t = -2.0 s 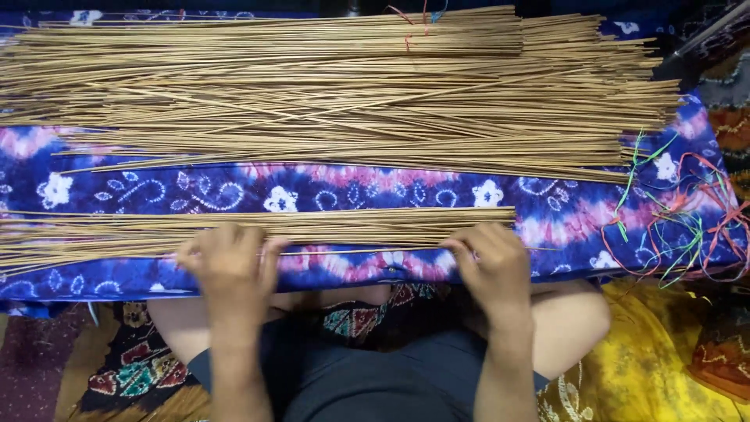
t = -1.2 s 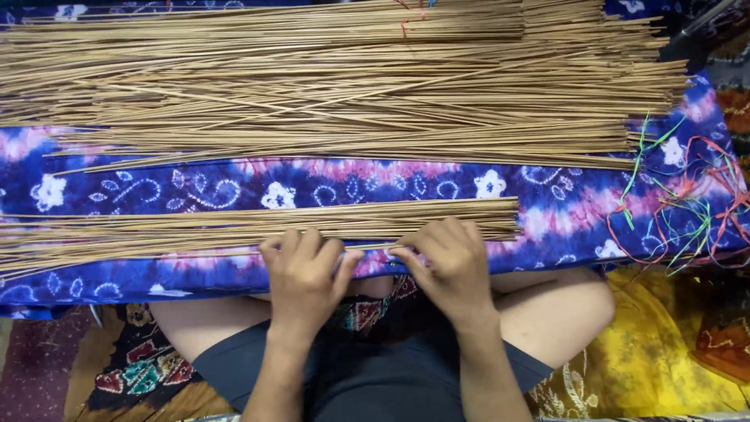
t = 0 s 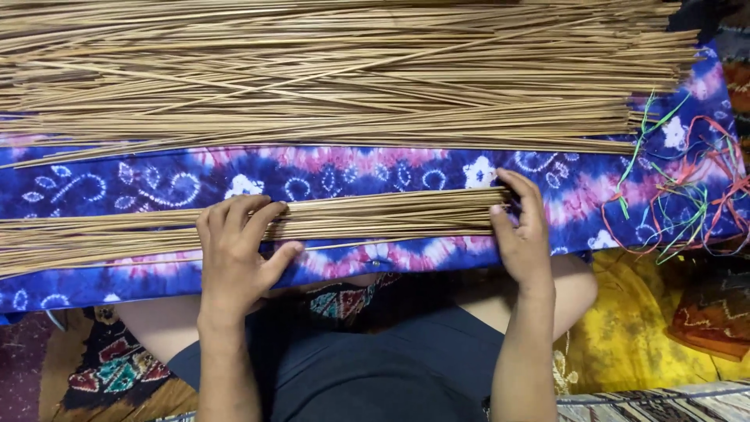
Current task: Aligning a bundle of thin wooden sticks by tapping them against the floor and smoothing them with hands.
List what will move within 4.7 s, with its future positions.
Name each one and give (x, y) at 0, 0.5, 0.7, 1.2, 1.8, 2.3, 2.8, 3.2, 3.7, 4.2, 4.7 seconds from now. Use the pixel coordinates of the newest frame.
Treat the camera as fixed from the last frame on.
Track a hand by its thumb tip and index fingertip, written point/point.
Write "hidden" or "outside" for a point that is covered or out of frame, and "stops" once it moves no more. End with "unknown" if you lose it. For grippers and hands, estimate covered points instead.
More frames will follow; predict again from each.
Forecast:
small bundle of thin wooden sticks: (255, 225) (255, 227) (253, 227) (248, 225) (232, 232) (208, 237) stops
single thin wooden stick: hidden hidden hidden hidden hidden hidden (288, 162) (241, 206) (348, 221) (348, 237) (357, 230)
left hand: (308, 241)/(286, 207) (309, 242)/(286, 208) (306, 236)/(285, 209) (304, 230)/(282, 208) (292, 227)/(270, 203) (321, 160)/(318, 150) (277, 143)/(275, 153) (299, 198)/(282, 204) (326, 223)/(305, 235) (328, 237)/(312, 245) (240, 218)/(232, 237)
right hand: (492, 206)/(499, 175) (452, 229)/(461, 201) (448, 237)/(459, 202) (450, 228)/(459, 202) (459, 223)/(465, 199) (427, 171)/(422, 151) (431, 154)/(432, 146) (363, 198)/(360, 190) (367, 220)/(375, 222) (360, 236)/(365, 236) (408, 211)/(414, 221)

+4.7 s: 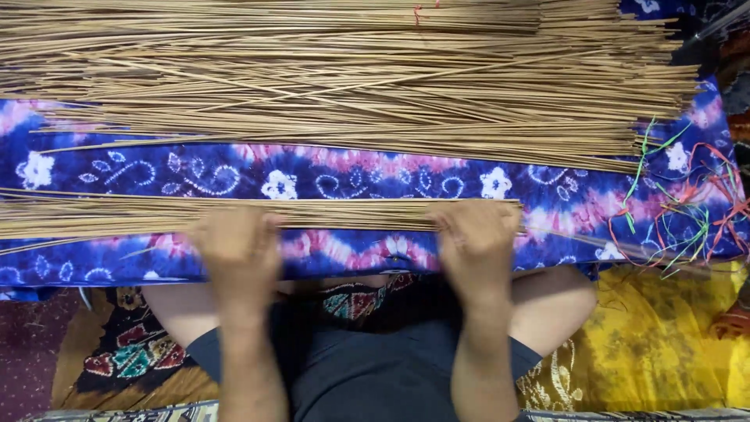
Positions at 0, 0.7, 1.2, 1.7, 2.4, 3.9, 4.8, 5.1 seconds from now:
single thin wooden stick: (381, 225) (330, 226) (298, 230) (331, 223) (393, 218) (315, 226) (370, 229) (371, 221)
left hand: (272, 208)/(263, 226) (329, 220)/(308, 231) (317, 219)/(304, 221) (323, 219)/(312, 226) (273, 220)/(258, 231) (312, 219)/(297, 227) (308, 230)/(294, 239) (275, 224)/(259, 227)
right hand: (430, 210)/(435, 219) (413, 219)/(416, 219) (418, 234)/(418, 222) (445, 209)/(445, 213) (439, 205)/(440, 208) (416, 222)/(416, 223) (444, 213)/(428, 214) (465, 214)/(446, 209)

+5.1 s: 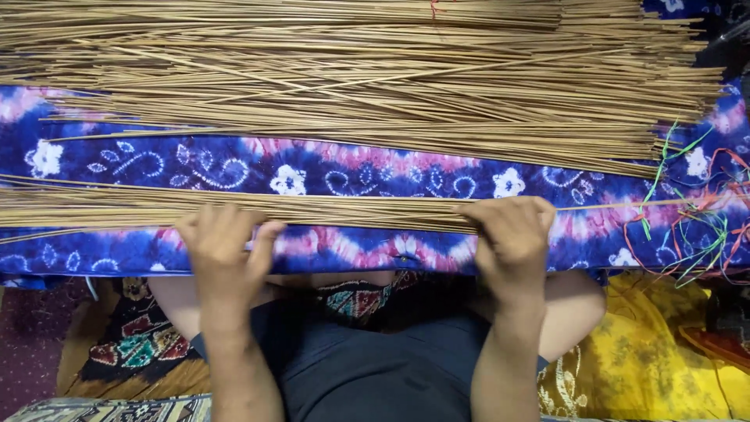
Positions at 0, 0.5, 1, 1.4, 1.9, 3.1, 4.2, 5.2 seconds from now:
single thin wooden stick: (381, 222) (408, 217) (337, 220) (287, 232) (329, 220) (426, 222) (296, 227) (432, 223)
left hand: (283, 222)/(267, 224) (251, 215)/(235, 228) (278, 209)/(265, 213) (356, 234)/(349, 232) (307, 217)/(303, 214) (301, 219)/(296, 225) (338, 227)/(333, 227) (302, 221)/(284, 217)
right hand: (477, 217)/(458, 212) (467, 217)/(458, 215) (474, 225)/(469, 225) (423, 239)/(418, 239) (467, 223)/(457, 223) (445, 214)/(452, 217) (422, 230)/(423, 231) (469, 222)/(465, 221)

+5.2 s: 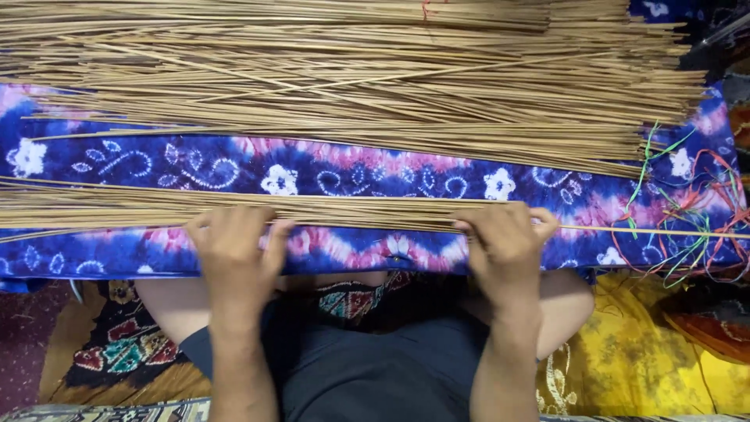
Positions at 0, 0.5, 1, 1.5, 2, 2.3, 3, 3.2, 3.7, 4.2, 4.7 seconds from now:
small bundle of thin wooden sticks: (262, 209) (262, 209) (262, 209) (273, 209) (282, 205) (282, 208) (277, 203) (276, 205) (276, 203) (287, 201) (296, 202)
single thin wooden stick: (422, 220) (376, 211) (298, 214) hidden hidden hidden hidden hidden hidden hidden hidden
left hand: (292, 221)/(274, 217) (232, 205)/(220, 212) (273, 207)/(266, 211) (295, 199)/(286, 197) (325, 222)/(305, 187) (320, 216)/(302, 195) (321, 210)/(298, 198) (326, 207)/(294, 200) (332, 216)/(312, 193) (333, 216)/(308, 196) (342, 217)/(310, 197)
right hand: (458, 219)/(455, 218) (482, 211)/(481, 215) (457, 217)/(455, 217) (454, 210)/(455, 205) (520, 209)/(488, 178) (457, 230)/(461, 199) (470, 216)/(463, 204) (475, 212)/(465, 203) (489, 213)/(484, 196) (551, 207)/(521, 165) (565, 192)/(511, 155)

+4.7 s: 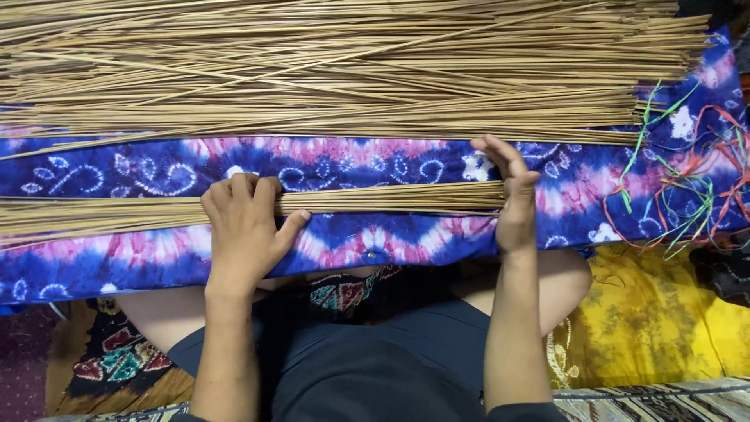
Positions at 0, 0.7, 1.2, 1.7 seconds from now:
right hand: (540, 173)/(485, 134) (502, 169)/(459, 162) (457, 176)/(443, 175) (446, 213)/(446, 195)

